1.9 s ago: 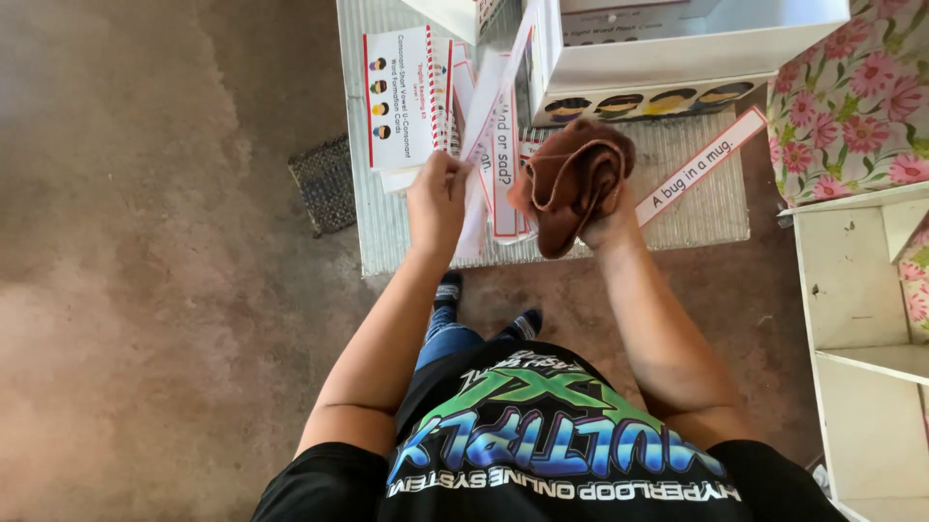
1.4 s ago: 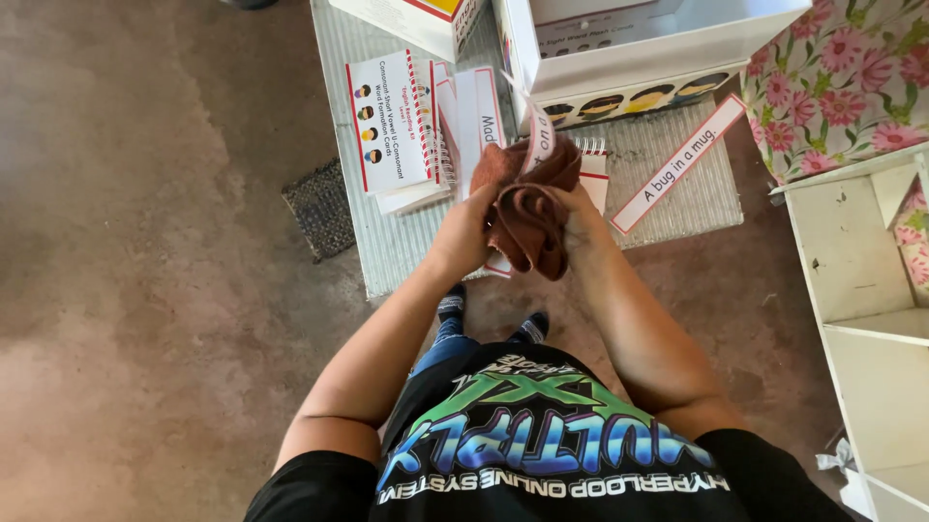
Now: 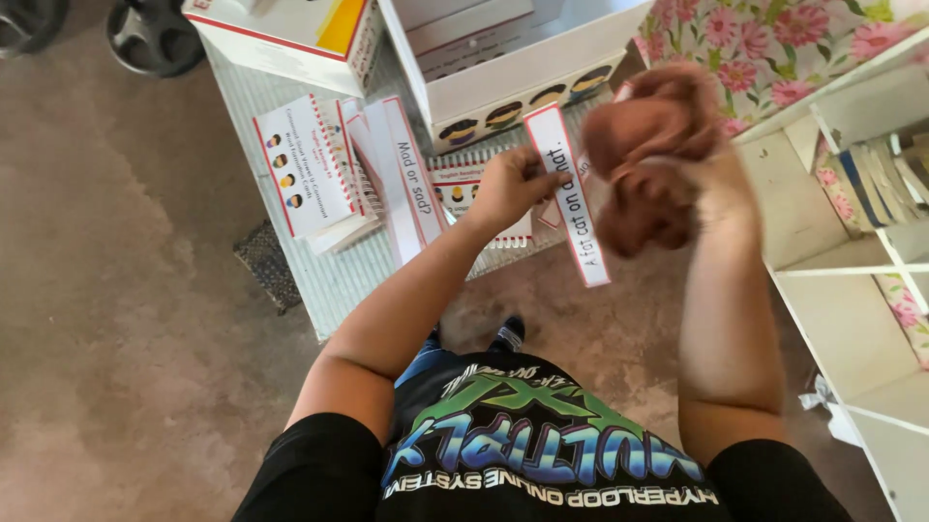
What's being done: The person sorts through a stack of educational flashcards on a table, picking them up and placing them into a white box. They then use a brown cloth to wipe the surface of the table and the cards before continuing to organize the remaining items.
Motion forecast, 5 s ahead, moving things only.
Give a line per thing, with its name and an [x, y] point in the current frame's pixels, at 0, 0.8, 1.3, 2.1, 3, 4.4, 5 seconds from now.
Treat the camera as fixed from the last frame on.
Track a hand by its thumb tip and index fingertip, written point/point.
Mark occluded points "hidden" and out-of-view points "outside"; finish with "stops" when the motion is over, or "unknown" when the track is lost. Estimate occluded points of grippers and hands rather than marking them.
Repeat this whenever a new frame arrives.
brown cloth: [650, 157] [601, 244] [697, 264] [617, 173] [530, 203] [640, 129] [623, 178]
"A fat cat on a mat" sentence strip: [568, 196] [650, 105] [633, 113] [619, 151] stops
"Get a net" sentence strip: hidden hidden hidden hidden [426, 176] [582, 196] [619, 141]
left hand: [564, 183]/[557, 181] [643, 73]/[638, 46] [622, 113]/[628, 97] [460, 214]/[440, 198] [436, 240]/[431, 204] [557, 172]/[570, 161] [593, 137]/[594, 128]
right hand: [657, 162]/[670, 113] [608, 230]/[629, 202] [725, 253]/[733, 247] [657, 174]/[650, 169] [545, 194]/[517, 178] [634, 144]/[639, 98] [601, 191]/[625, 157]

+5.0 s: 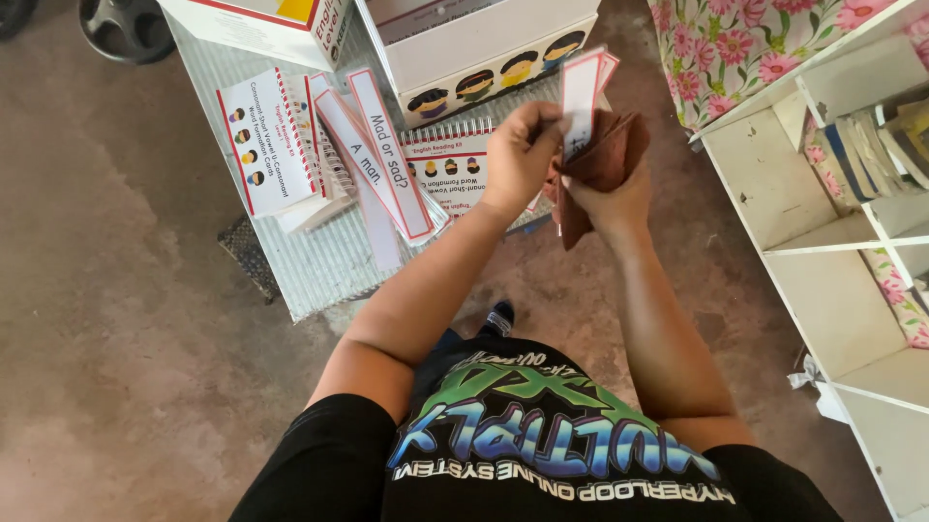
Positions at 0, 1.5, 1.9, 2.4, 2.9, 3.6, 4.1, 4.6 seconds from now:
brown cloth: [597, 171] [677, 242] [587, 177] [482, 174] [488, 179] [401, 174] [405, 71] [408, 62]
"Get a net" sentence strip: [579, 133] [595, 91] [566, 121] stops
"Mad or sad?" sentence strip: [389, 154] [389, 154] [389, 154] [399, 156] [385, 173] [357, 129] [333, 165] [407, 148]
left hand: [562, 129]/[562, 120] [576, 92]/[578, 76] [432, 189]/[409, 173] [443, 224]/[405, 195] [400, 216]/[394, 222] [371, 222]/[364, 208] [354, 244]/[346, 236] [414, 165]/[415, 127]
right hand: [575, 184]/[599, 150] [671, 229]/[684, 224] [597, 174]/[584, 164] [479, 170]/[496, 155] [494, 163]/[493, 160] [392, 161]/[405, 144] [402, 49]/[403, 32] [397, 49]/[395, 15]

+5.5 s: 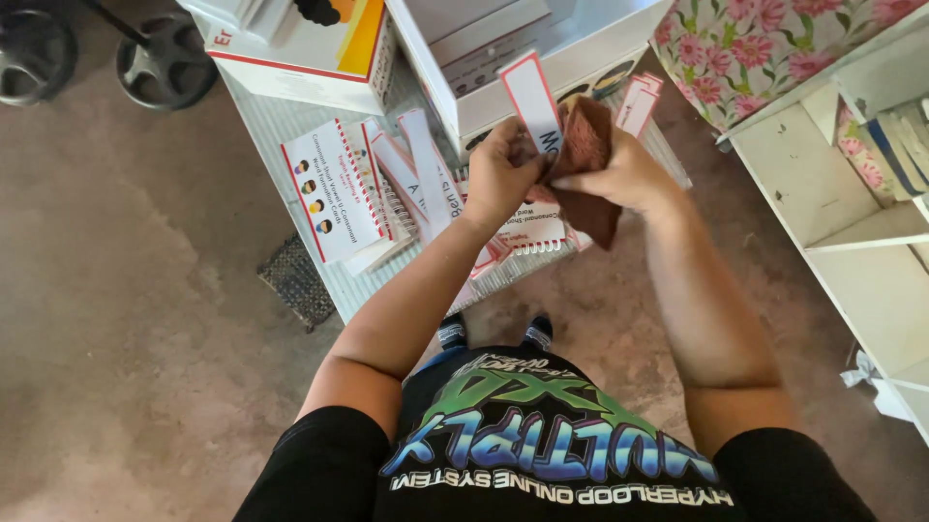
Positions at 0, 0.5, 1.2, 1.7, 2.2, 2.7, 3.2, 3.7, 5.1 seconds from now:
brown cloth: [584, 167] [642, 161] [778, 85] [801, 37] [780, 75] [615, 163] [507, 216] [458, 230] [526, 173]
"Mad or sad?" sentence strip: [556, 154] [631, 167] [693, 172] [657, 145] [661, 140] [575, 151] stops
"A fat cat" sentence strip: hidden hidden [450, 195] [450, 195] [450, 195] [450, 195] [419, 210] [434, 170] [452, 186]
left hand: [547, 154]/[532, 139] [563, 157]/[568, 150] [575, 229]/[571, 221] [580, 223]/[577, 219] [587, 218]/[562, 190] [475, 250]/[439, 241] [430, 271]/[425, 242] [421, 258]/[433, 235] [459, 200]/[457, 201]
right hand: [560, 181]/[571, 132] [643, 195]/[654, 164] [768, 106]/[776, 69] [792, 28]/outside [773, 70]/[801, 38] [627, 131]/[608, 126] [511, 200]/[508, 190] [453, 229]/[464, 200] [507, 182]/[525, 145]

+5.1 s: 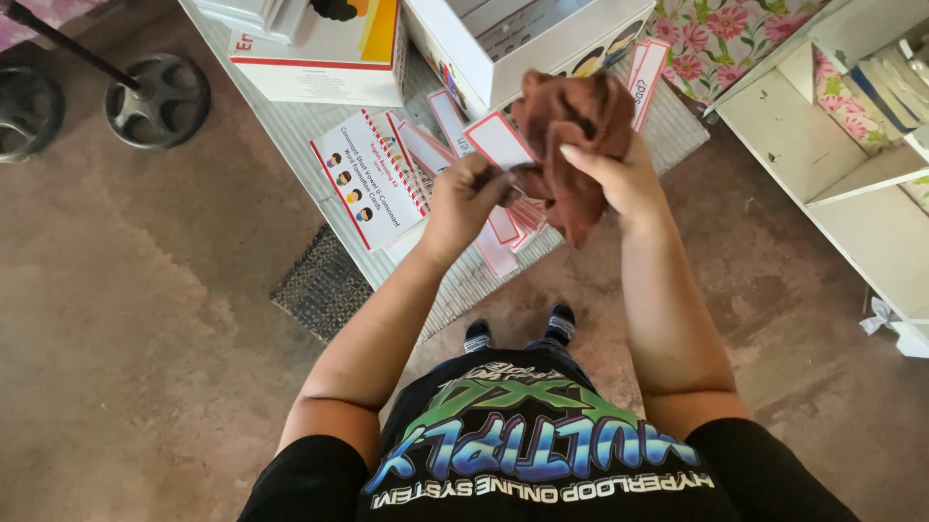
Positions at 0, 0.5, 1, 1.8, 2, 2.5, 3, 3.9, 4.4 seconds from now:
brown cloth: [573, 145] [567, 179] [601, 185] [775, 212] [792, 216] [765, 195] [632, 165] [561, 192] [497, 230]
"A fat cat" sentence strip: [517, 157] [540, 146] [506, 101] [655, 86] [619, 118] [631, 110] [649, 111] stops
"Ben is ten" sentence strip: [464, 145] [464, 145] [464, 145] [464, 145] [464, 145] [464, 145] [464, 145] [476, 189] [482, 170]
left hand: [507, 180]/[505, 181] [526, 154]/[516, 152] [450, 79]/[454, 88] [645, 60]/[655, 27] [618, 85]/[622, 63] [603, 102]/[603, 82] [511, 221]/[466, 200] [474, 242]/[467, 242] [452, 242]/[452, 236]
right hand: [555, 156]/[569, 118] [531, 182]/[550, 153] [574, 191]/[595, 171] [770, 201]/[793, 189] [764, 201]/[801, 187] [755, 177]/[781, 164] [656, 120]/[628, 134] [582, 163]/[565, 166] [504, 209]/[493, 206]

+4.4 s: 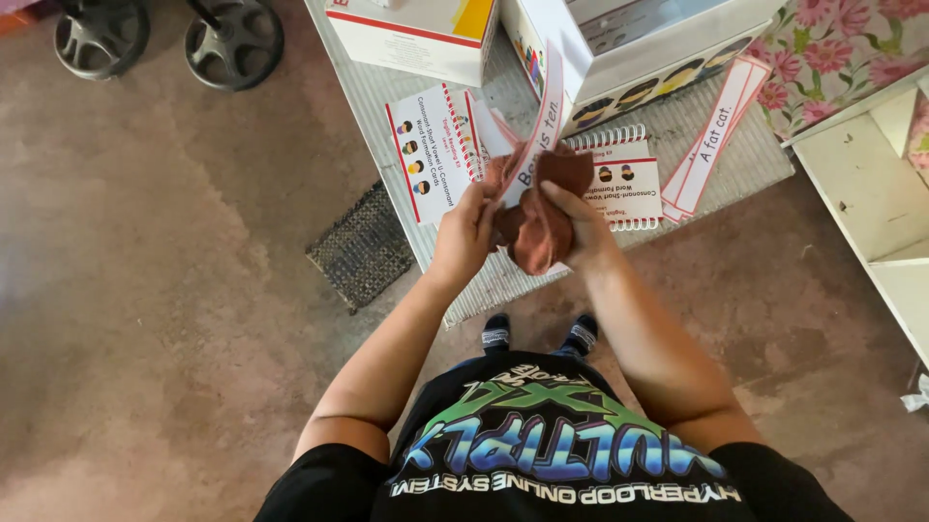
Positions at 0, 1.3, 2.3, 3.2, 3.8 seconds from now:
brown cloth: [540, 206] [617, 122] [713, 162] [829, 213] [793, 212]
"Ben is ten" sentence strip: [543, 133] [590, 49] outside [698, 98] [726, 98]
left hand: [494, 208]/[496, 202] [547, 138]/[543, 135] [695, 9]/[707, 17] [675, 107]/[669, 82] [683, 120]/[685, 91]
right hand: [553, 185]/[541, 182] [614, 117]/[605, 77] [693, 161]/[711, 138] [815, 191]/[844, 183] [814, 180]/[820, 179]

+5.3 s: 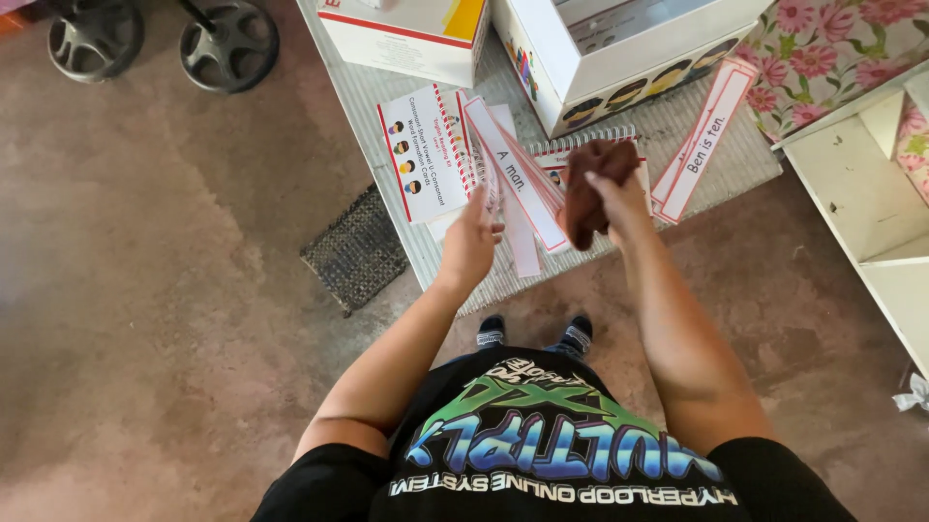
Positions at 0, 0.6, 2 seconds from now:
brown cloth: [595, 188] [580, 183] [744, 119]
"Ken has ten pens" sentence strip: [491, 181] [622, 117] [690, 185]
left hand: [484, 234]/[480, 187] [521, 200]/[526, 169] [669, 178]/[668, 176]
right hand: [583, 176]/[598, 165] [591, 170]/[596, 151] [724, 105]/[746, 91]

